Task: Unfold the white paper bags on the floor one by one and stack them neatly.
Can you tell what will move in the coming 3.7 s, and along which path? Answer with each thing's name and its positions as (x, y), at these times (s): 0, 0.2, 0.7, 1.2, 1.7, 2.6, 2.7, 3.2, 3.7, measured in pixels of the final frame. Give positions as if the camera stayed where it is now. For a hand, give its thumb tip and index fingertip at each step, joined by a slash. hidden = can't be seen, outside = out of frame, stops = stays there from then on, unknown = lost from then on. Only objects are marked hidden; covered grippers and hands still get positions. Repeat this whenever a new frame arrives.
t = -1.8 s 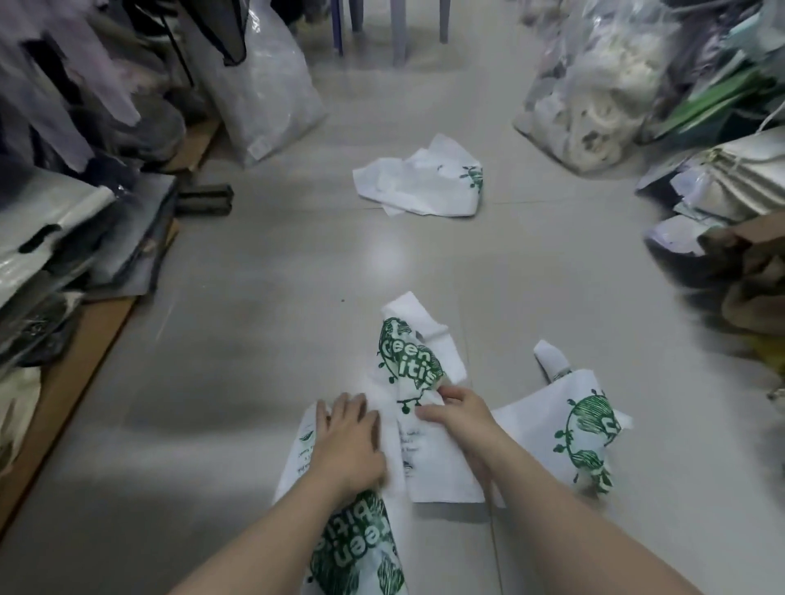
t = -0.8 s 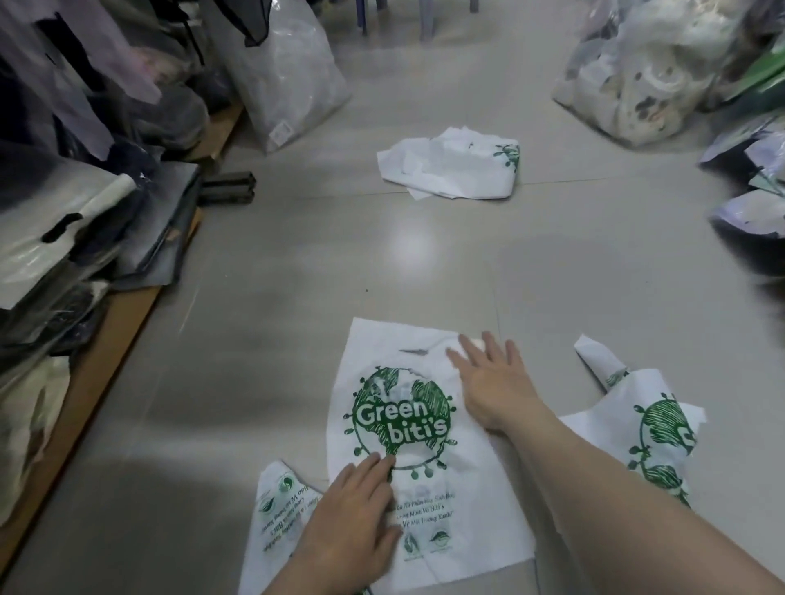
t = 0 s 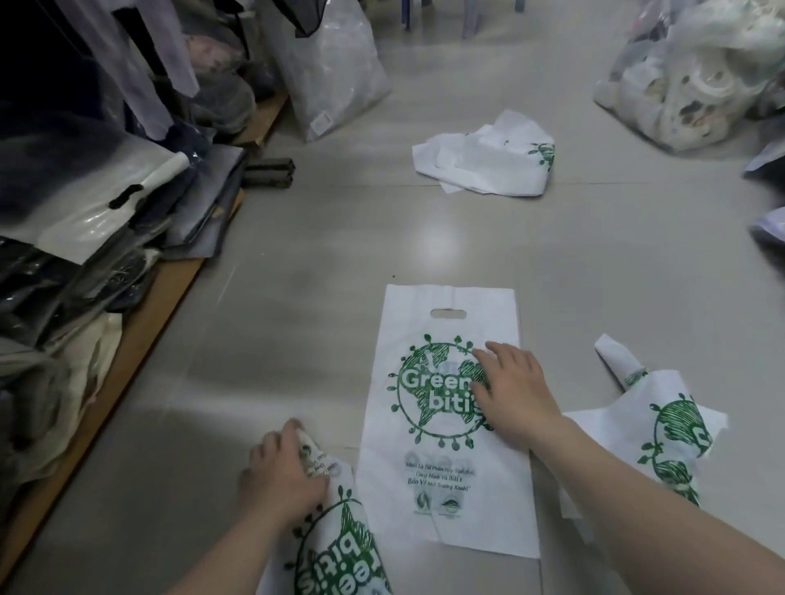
white paper bag with green logo: (331, 540) (358, 547) (417, 496) (438, 389) (453, 384) (423, 414) stops
white paper bag with green logo: (646, 436) (646, 436) (646, 436) (646, 436) (646, 436) (544, 372) (521, 360) (473, 414) (498, 424)
left hand: (327, 470)/(304, 423) (346, 466)/(350, 437) (379, 429)/(406, 377) (429, 324)/(414, 292) (444, 432)/(425, 386) (554, 403)/(538, 362) (507, 376)/(508, 346) (486, 522)/(531, 492) (455, 363)/(433, 342)
right hand: (474, 376)/(475, 346) (417, 435)/(414, 392) (430, 384)/(424, 361) (492, 301)/(502, 311) (491, 293)/(526, 266) (606, 305)/(574, 323) (606, 297)/(564, 325) (524, 375)/(511, 352) (543, 385)/(550, 366)

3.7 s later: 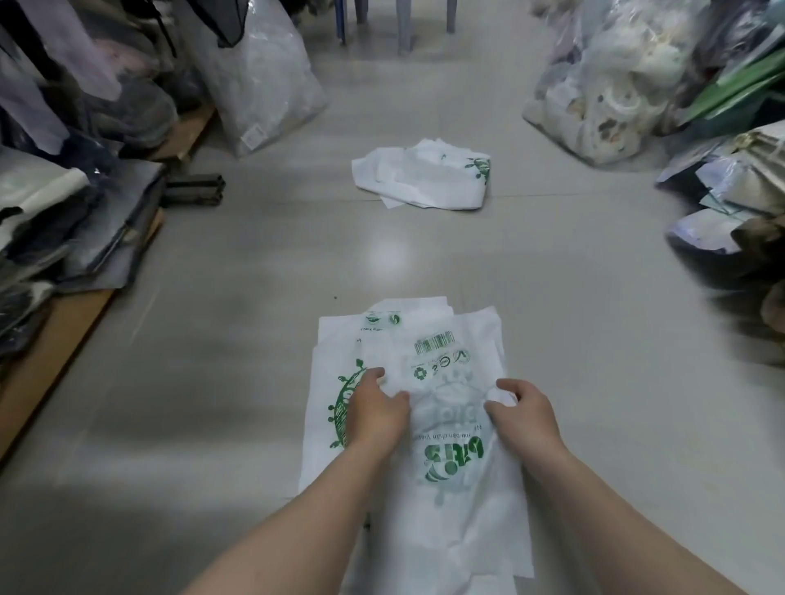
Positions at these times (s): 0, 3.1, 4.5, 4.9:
white paper bag with green logo: (427, 177) (400, 378) (406, 395) (401, 395)
left hand: (402, 387)/(378, 366) (364, 354)/(372, 367) (392, 386)/(383, 365) (399, 394)/(388, 359)
right hand: (492, 403)/(499, 381) (464, 376)/(445, 384) (424, 308)/(431, 298) (354, 324)/(360, 287)

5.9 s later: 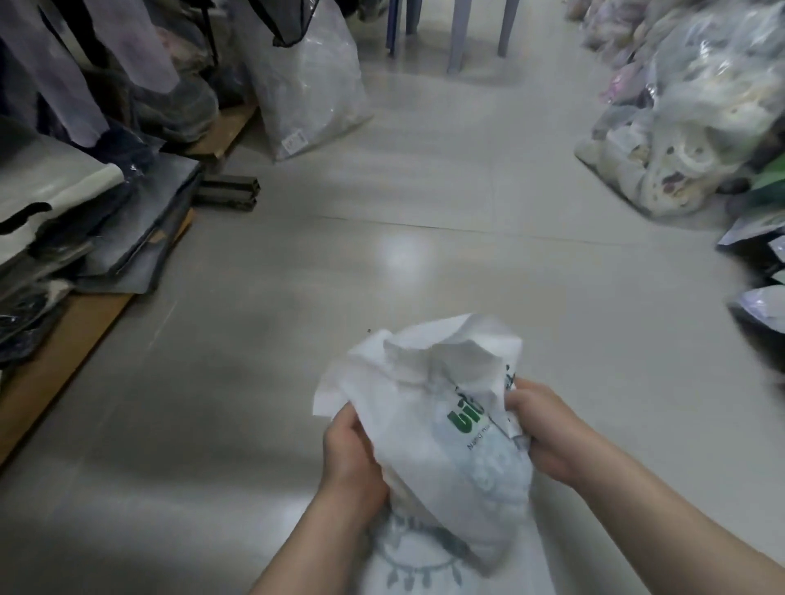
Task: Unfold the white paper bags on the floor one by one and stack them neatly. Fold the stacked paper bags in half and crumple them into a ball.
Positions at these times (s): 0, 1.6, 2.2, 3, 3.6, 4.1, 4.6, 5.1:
white paper bag with green logo: (435, 423) (461, 474) (435, 494) (420, 510) (425, 529) (418, 524) (420, 426) (425, 424)
left hand: (373, 395)/(405, 394) (400, 408)/(423, 390) (385, 434)/(383, 416) (350, 470)/(319, 443) (369, 496)/(344, 479) (353, 449)/(332, 405) (346, 388)/(357, 375) (332, 326)/(347, 331)
right hand: (488, 419)/(472, 404) (512, 467)/(505, 418) (475, 443)/(498, 405) (472, 480)/(499, 468) (463, 506)/(471, 486) (476, 447)/(488, 407) (494, 394)/(493, 380) (510, 339)/(486, 348)

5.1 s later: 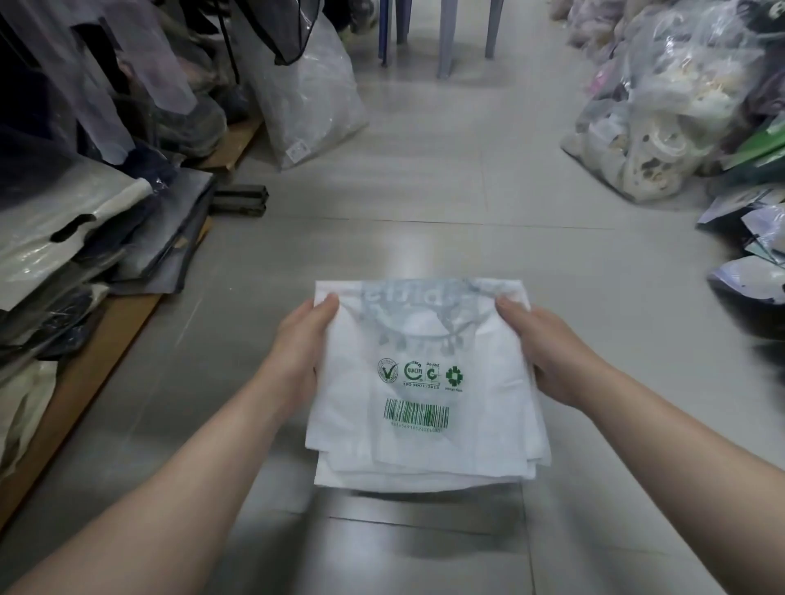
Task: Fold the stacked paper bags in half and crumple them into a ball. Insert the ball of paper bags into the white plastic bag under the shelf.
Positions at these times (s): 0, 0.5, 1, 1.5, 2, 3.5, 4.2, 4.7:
white paper bag with green logo: (424, 380) (430, 352) (455, 300) (686, 326) outside hidden hidden hidden
left hand: (342, 303)/(355, 307) (414, 323)/(365, 317) (452, 297)/(431, 305) (741, 284)/(734, 232) outside unknown
right hand: (495, 306)/(475, 317) (466, 297)/(468, 306) (443, 304)/(452, 310) (745, 276)/(718, 264) unknown

